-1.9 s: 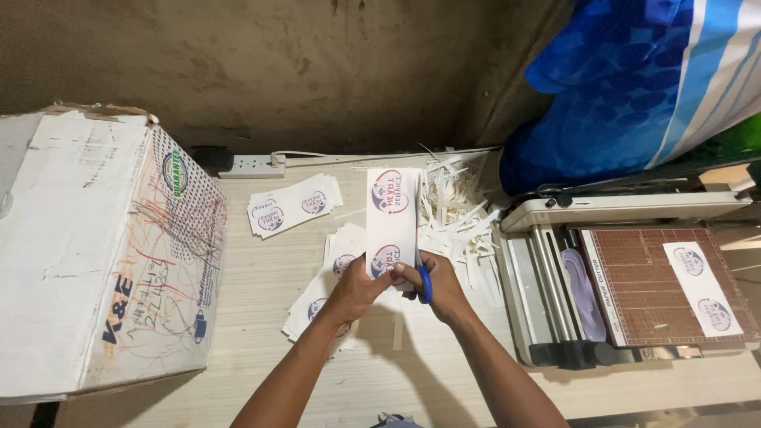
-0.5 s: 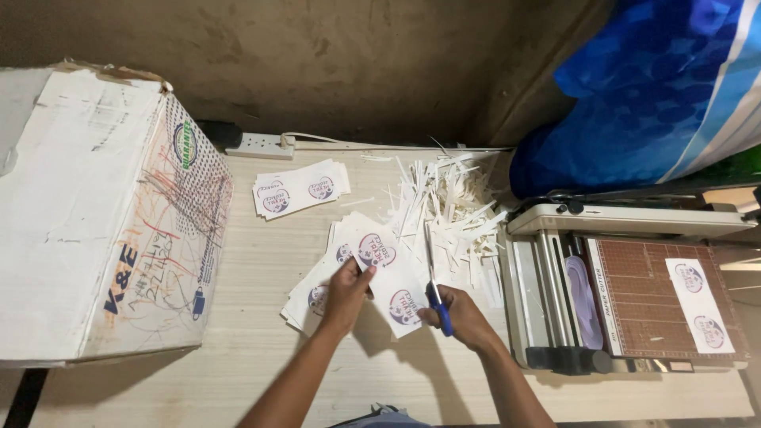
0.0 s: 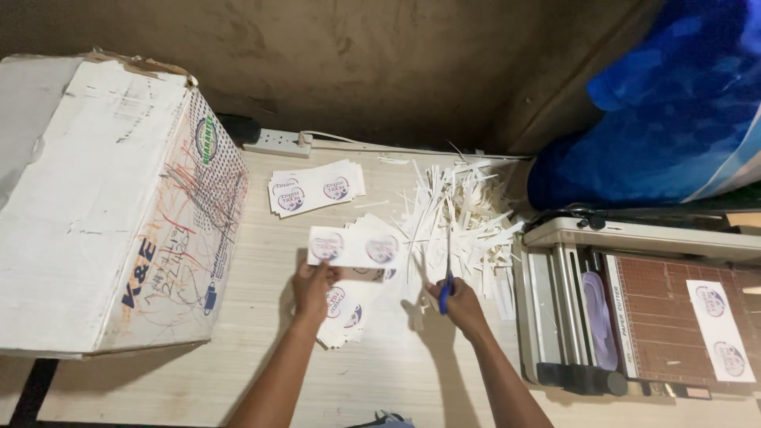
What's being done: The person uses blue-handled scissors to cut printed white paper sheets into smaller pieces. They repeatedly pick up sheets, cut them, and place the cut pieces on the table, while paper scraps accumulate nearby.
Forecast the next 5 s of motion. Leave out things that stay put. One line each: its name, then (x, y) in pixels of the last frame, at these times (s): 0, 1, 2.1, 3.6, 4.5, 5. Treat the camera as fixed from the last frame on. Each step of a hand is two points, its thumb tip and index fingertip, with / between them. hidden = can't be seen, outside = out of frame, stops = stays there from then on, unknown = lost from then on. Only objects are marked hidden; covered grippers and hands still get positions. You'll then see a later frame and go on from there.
blue-handled scissors: (448, 271) (427, 280) (433, 281) (443, 278) (443, 272) (412, 305)
white sheet with two printed logos: (353, 248) (313, 192) stops
white sheet with two printed logos: hidden (349, 282) (358, 267) (364, 274) (377, 279) (344, 232)
left hand: (325, 261)/(328, 257) (344, 276)/(337, 262) (378, 246)/(373, 248) (372, 274)/(374, 266) (412, 299)/(408, 284) (396, 236)/(390, 229)
right hand: (427, 284)/(437, 293) (414, 299)/(435, 304) (419, 301)/(440, 303) (432, 279)/(424, 289) (422, 288)/(422, 283) (394, 321)/(399, 318)

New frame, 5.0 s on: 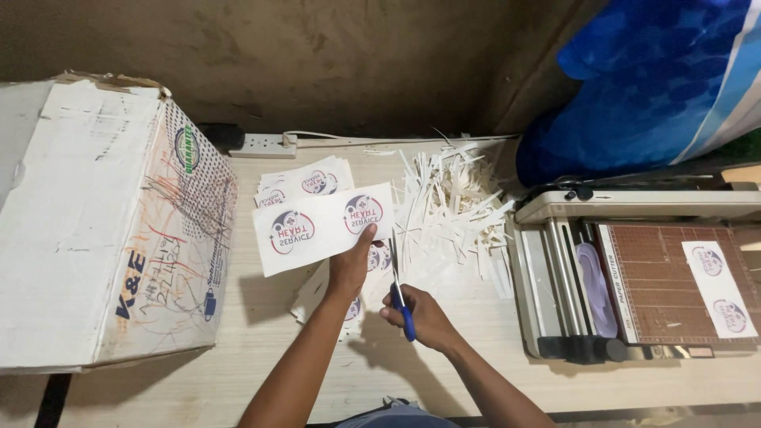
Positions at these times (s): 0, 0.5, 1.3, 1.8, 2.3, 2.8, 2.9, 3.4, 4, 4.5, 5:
blue-handled scissors: (398, 292) (404, 279) (419, 263) (424, 266) (456, 246) (421, 270) (412, 277) (411, 273) (413, 266) (414, 258) (422, 252)
white sheet with two printed logos: (325, 227) (336, 222) (356, 227) (363, 228) (395, 221) (377, 179) (372, 172) (378, 171) (385, 180) (388, 187) (393, 198)
left hand: (374, 226)/(371, 220) (385, 225)/(384, 224) (407, 237)/(404, 229) (412, 240)/(409, 233) (404, 270)/(402, 258) (387, 224)/(383, 214) (382, 216)/(379, 208) (386, 217)/(385, 206) (392, 224)/(390, 215) (393, 230)/(394, 219) (399, 240)/(398, 224)
right hand: (381, 310)/(387, 307) (387, 294)/(392, 299) (401, 279)/(409, 291) (405, 281)/(414, 294) (428, 265)/(434, 262) (402, 292)/(406, 290) (395, 301)/(398, 298) (394, 295)/(399, 297) (395, 286)/(403, 293) (396, 278)/(403, 285) (398, 271)/(406, 280)

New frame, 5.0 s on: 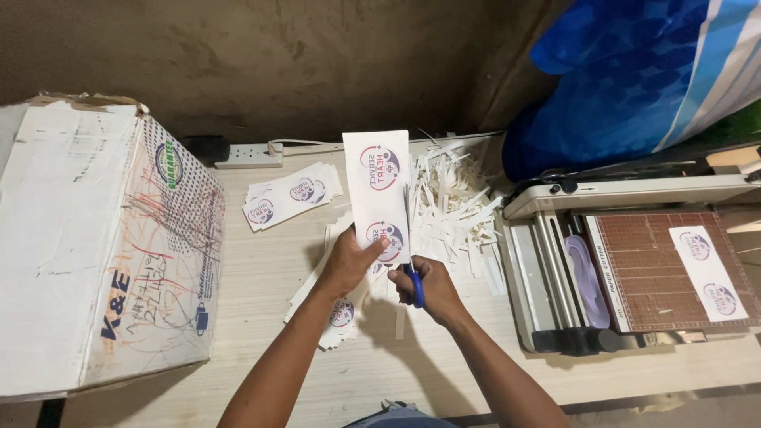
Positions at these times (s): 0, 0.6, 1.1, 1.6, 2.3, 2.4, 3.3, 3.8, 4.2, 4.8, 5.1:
blue-handled scissors: (411, 251) (417, 248) (426, 240) (429, 242) (478, 209) (476, 212) (402, 273) (394, 271) (396, 270) (406, 263) (407, 262)
white sheet with two printed logos: (379, 199) (386, 204) (395, 212) (399, 226) (406, 251) (398, 242) (319, 223) (325, 221) (328, 222) (346, 237) (346, 236)
left hand: (387, 241)/(386, 225) (393, 245)/(392, 234) (400, 253)/(398, 238) (404, 265)/(405, 247) (386, 284)/(375, 254) (363, 259)/(352, 238) (371, 225)/(370, 221) (377, 223)/(376, 219) (380, 224)/(378, 221) (396, 243)/(393, 236) (398, 243)/(395, 236)
right hand: (389, 272)/(398, 280) (393, 265)/(400, 275) (400, 247)/(402, 253) (404, 250)/(406, 258) (446, 229)/(450, 227) (447, 235)/(453, 233) (383, 297)/(388, 293) (377, 294)/(382, 296) (378, 290)/(389, 299) (387, 283)/(396, 292) (389, 282)/(398, 293)

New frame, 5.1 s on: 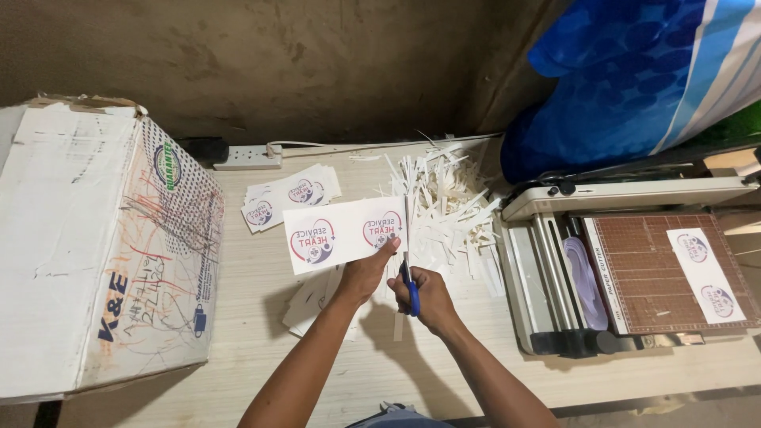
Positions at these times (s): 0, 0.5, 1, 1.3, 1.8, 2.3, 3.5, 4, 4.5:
blue-handled scissors: (407, 260) (442, 237) (429, 241) (402, 276) (398, 270) (398, 267) (407, 259) (415, 251) (423, 245)
white sheet with two printed logos: (346, 234) (361, 223) (381, 203) (359, 174) (362, 172) (364, 175) (382, 197) (389, 207) (397, 216)
left hand: (397, 241)/(395, 234) (391, 267)/(396, 251) (390, 242)/(386, 233) (372, 219)/(368, 209) (375, 219)/(372, 207) (378, 219)/(374, 207) (390, 240)/(384, 226) (397, 249)/(393, 234) (402, 255)/(400, 249)
right hand: (389, 280)/(397, 290) (415, 256)/(416, 257) (406, 257)/(412, 260) (385, 300)/(391, 299) (381, 293)/(388, 296) (383, 290)/(391, 299) (387, 279)/(397, 288) (394, 266)/(399, 277) (398, 253)/(399, 261)

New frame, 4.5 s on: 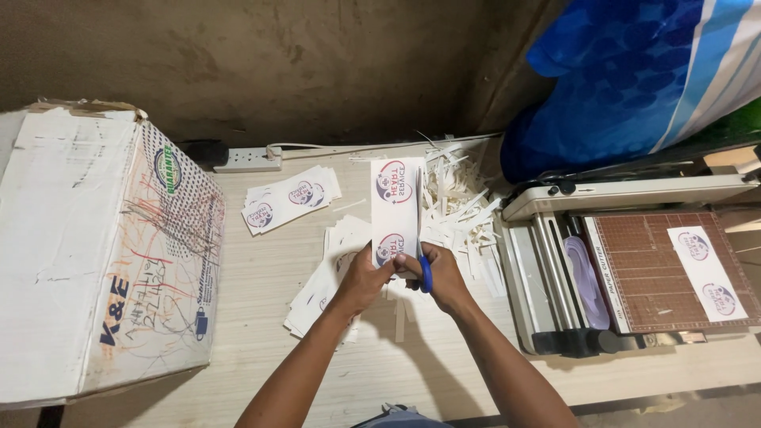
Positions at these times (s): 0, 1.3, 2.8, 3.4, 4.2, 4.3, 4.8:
blue-handled scissors: (422, 245) (425, 242) (421, 271) stops
white sheet with two printed logos: (396, 216) (382, 224) (284, 213) (284, 206) stops
left hand: (401, 256)/(400, 250) (393, 259)/(395, 250) (267, 232)/(270, 230) (293, 239)/(274, 233) (371, 280)/(368, 263) stops
right hand: (398, 254)/(399, 261) (400, 266)/(409, 268) (412, 291)/(426, 296) stops

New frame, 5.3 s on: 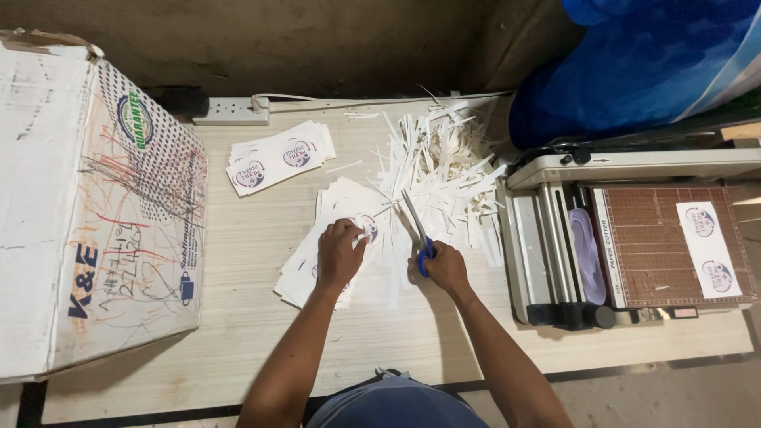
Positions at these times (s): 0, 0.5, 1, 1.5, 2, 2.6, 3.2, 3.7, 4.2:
blue-handled scissors: (422, 237) (421, 237) (429, 232) (423, 232) (422, 233) (424, 237) (438, 224) stops
white sheet with two printed logos: (334, 251) (334, 251) (334, 251) (335, 254) (334, 255) (374, 254) (384, 244) (377, 234) (294, 175)
left hand: (367, 243)/(363, 233) (367, 240)/(357, 237) (430, 225)/(414, 191) (359, 264)/(345, 241) (361, 268)/(345, 241) (370, 258)/(369, 260) (319, 248)/(335, 245) (333, 250)/(331, 252) (262, 203)/(262, 204)
right hand: (414, 258)/(425, 261) (412, 258)/(426, 263) (418, 253)/(426, 258) (413, 254)/(425, 260) (416, 255)/(423, 258) (415, 240)/(406, 253) (414, 246)/(417, 247) (411, 236)/(413, 234) (421, 239)/(423, 241)

